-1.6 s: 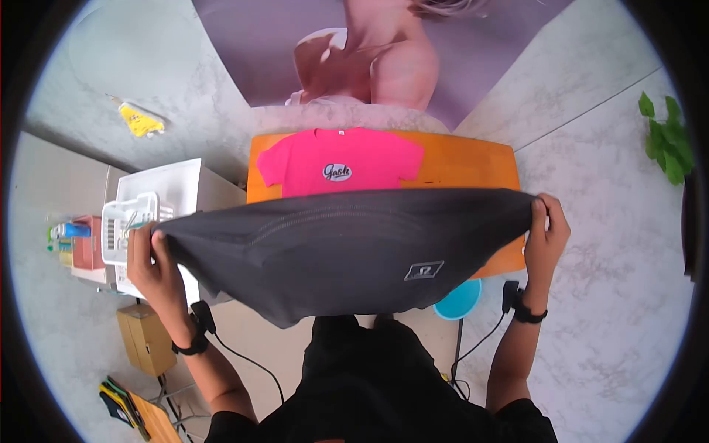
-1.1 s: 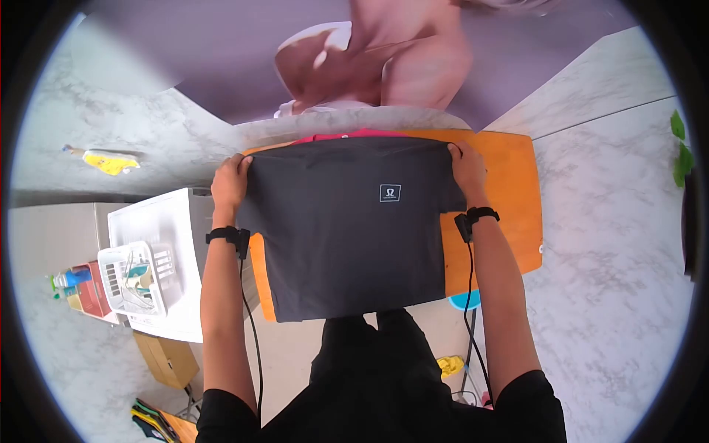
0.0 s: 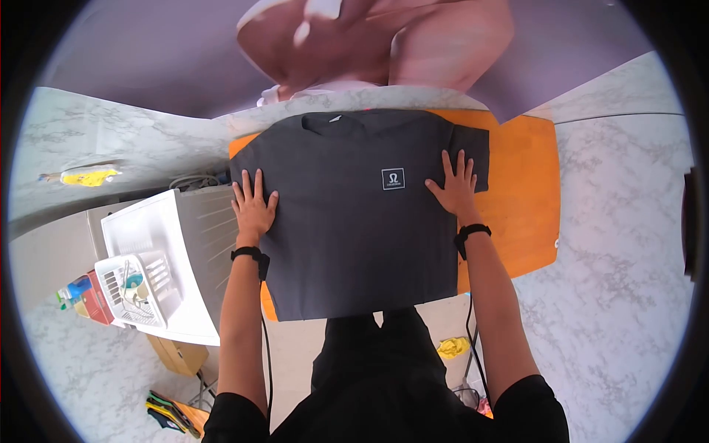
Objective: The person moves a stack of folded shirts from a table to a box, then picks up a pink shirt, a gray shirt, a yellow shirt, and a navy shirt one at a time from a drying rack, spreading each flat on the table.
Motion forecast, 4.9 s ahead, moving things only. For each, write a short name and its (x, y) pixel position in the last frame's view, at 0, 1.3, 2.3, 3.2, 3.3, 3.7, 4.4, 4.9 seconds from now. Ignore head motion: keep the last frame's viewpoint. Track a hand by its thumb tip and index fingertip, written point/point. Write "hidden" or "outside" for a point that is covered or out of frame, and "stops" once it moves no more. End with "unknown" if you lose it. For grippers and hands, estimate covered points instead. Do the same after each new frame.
left hand: (274, 193)/(258, 171) (295, 193)/(285, 164) (314, 283)/(307, 260) (318, 289)/(307, 272) (305, 265)/(296, 246) (302, 187)/(290, 156) (305, 221)/(296, 193) (324, 311)/(318, 288)
right hand: (429, 181)/(445, 150) (403, 130)/(407, 108) (422, 267)/(429, 239) (432, 280)/(439, 257) (433, 260)/(440, 241) (428, 178)/(439, 149) (433, 220)/(444, 189) (436, 318)/(438, 299)

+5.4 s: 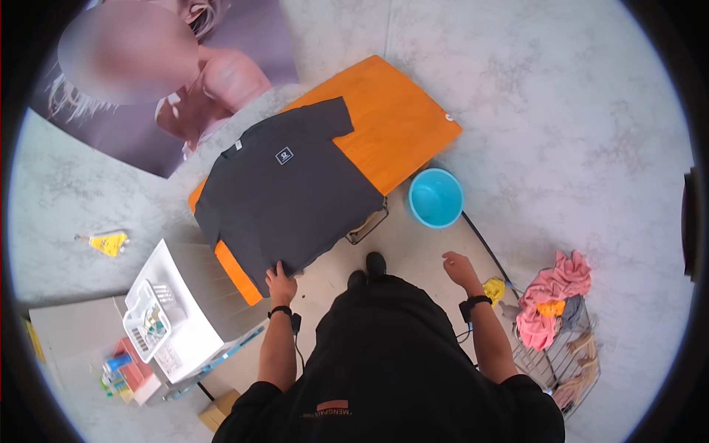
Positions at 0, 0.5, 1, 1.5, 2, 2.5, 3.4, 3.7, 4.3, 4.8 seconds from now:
light pink T-shirt: (548, 286) (548, 286) (548, 286) (548, 286) (565, 279) (580, 272) (555, 233) (539, 227) (478, 272) (365, 265)
heather gray garment: (573, 315) (573, 315) (573, 315) (570, 302) (573, 306) (565, 304) stops
left hand: (290, 279)/(279, 262) (293, 271)/(287, 257) (382, 260)/(385, 258) (497, 275)/(497, 274) (564, 293)/(571, 283) (603, 257)/(603, 259) (552, 189)/(550, 185) (488, 211)/(483, 210) (496, 259)/(496, 242) (304, 248)/(292, 270)
right hand: (447, 261)/(444, 256) (461, 313)/(459, 308) (508, 322)/(506, 318) (570, 314)/(586, 308) (577, 322)/(585, 315) (558, 314)/(569, 302) (599, 255)/(599, 248) (603, 233)/(602, 225) (495, 243)/(483, 229) (440, 255)/(434, 250)

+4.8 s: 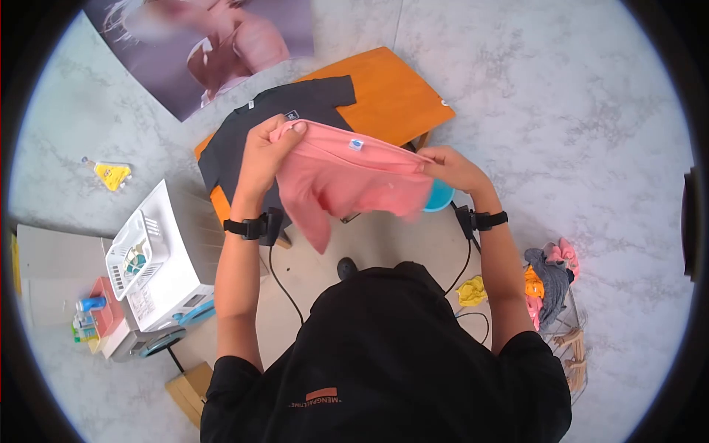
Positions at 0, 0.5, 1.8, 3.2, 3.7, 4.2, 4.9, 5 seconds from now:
light pink T-shirt: (349, 177) (301, 176) (276, 147) (286, 166) (286, 165) (290, 168) (286, 165) (285, 164)
left hand: (299, 121)/(285, 142) (232, 160)/(216, 172) (182, 133)/(183, 141) (218, 152)/(214, 156) (214, 153)/(216, 159) (211, 159)/(214, 166) (226, 142)/(222, 143) (225, 142)/(221, 143)
right hand: (419, 170)/(414, 169) (378, 118)/(370, 119) (312, 56)/(313, 59) (314, 101)/(318, 98) (316, 95)/(317, 98) (320, 98)/(325, 100) (294, 98)/(296, 94) (294, 97)/(297, 96)

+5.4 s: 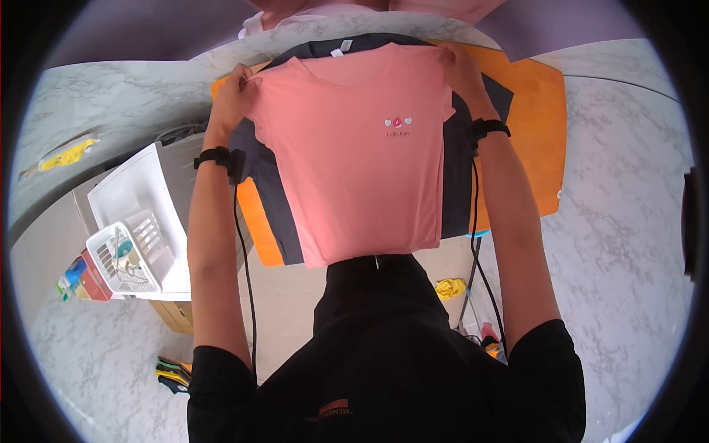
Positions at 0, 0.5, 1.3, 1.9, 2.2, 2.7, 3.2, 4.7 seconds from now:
heather gray garment: hidden hidden hidden hidden (499, 356) (499, 356) (499, 356) (510, 386)
yellow T-shirt: hidden hidden hidden hidden (488, 360) (488, 360) (488, 360) (499, 377)
left hand: (258, 80)/(249, 79) (255, 94)/(247, 97) (240, 95)/(237, 93) (292, 158)/(279, 140) (345, 258)/(349, 240) (350, 272)/(352, 260) (380, 262)/(381, 257) (516, 367)/(517, 364)
right hand: (440, 53)/(440, 49) (446, 77)/(455, 75) (462, 86)/(476, 73) (454, 159)/(451, 152) (437, 263)/(434, 256) (447, 317)/(445, 311) (449, 352)/(448, 347) (516, 403)/(514, 402)

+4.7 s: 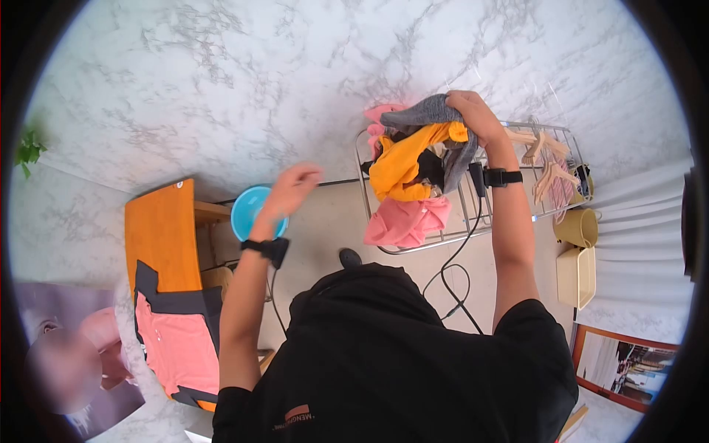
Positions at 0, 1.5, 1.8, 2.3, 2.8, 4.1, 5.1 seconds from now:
heather gray garment: (441, 120) (492, 90) (384, 116) (320, 144) (390, 105) (477, 260) (485, 212)
yellow T-shirt: (404, 164) (414, 206) stops
left hand: (316, 178)/(320, 172) (443, 98)/(464, 96) (291, 80)/(306, 67) (206, 147)/(217, 138) (297, 175)/(299, 168) (379, 214)/(388, 222) (347, 212)/(352, 214)
right hand: (449, 102)/(445, 110) (548, 41)/(521, 33) (471, 151)/(448, 109) (460, 165)/(439, 151) (431, 19)/outside (496, 246)/(488, 219) (493, 206)/(502, 211)

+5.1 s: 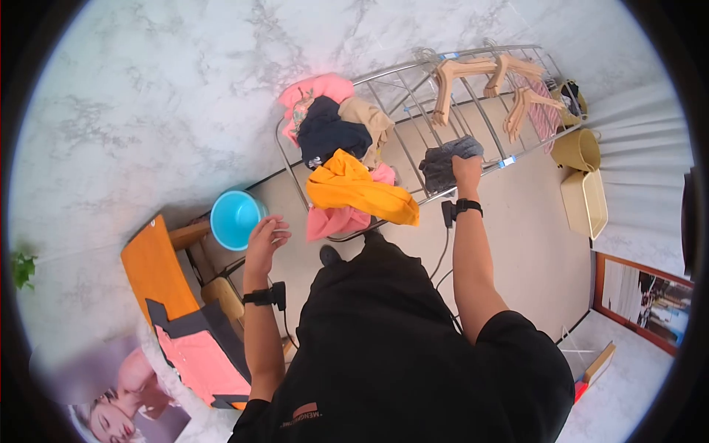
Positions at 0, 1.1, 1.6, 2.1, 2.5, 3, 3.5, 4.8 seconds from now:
heather gray garment: (449, 164) (433, 178) (433, 178) (433, 178) (433, 178) (433, 178) hidden hidden
yellow T-shirt: (354, 188) (313, 142) (290, 125) (237, 142) (264, 179) (217, 230) (175, 295) (194, 403)
left hand: (273, 220)/(281, 218) (284, 83)/(302, 82) (194, 141)/(211, 139) (135, 179)/(150, 174) (217, 178)/(201, 157) (167, 286)/(169, 278) (158, 358)/(153, 349) (194, 438)/(180, 427)
right hand: (455, 157)/(470, 159) (351, 130)/(344, 101) (386, 67)/(362, 58) (303, 23)/(290, 29) (190, 177)/(213, 167) (202, 178)/(196, 169) (148, 198)/(148, 207) (195, 375)/(191, 373)

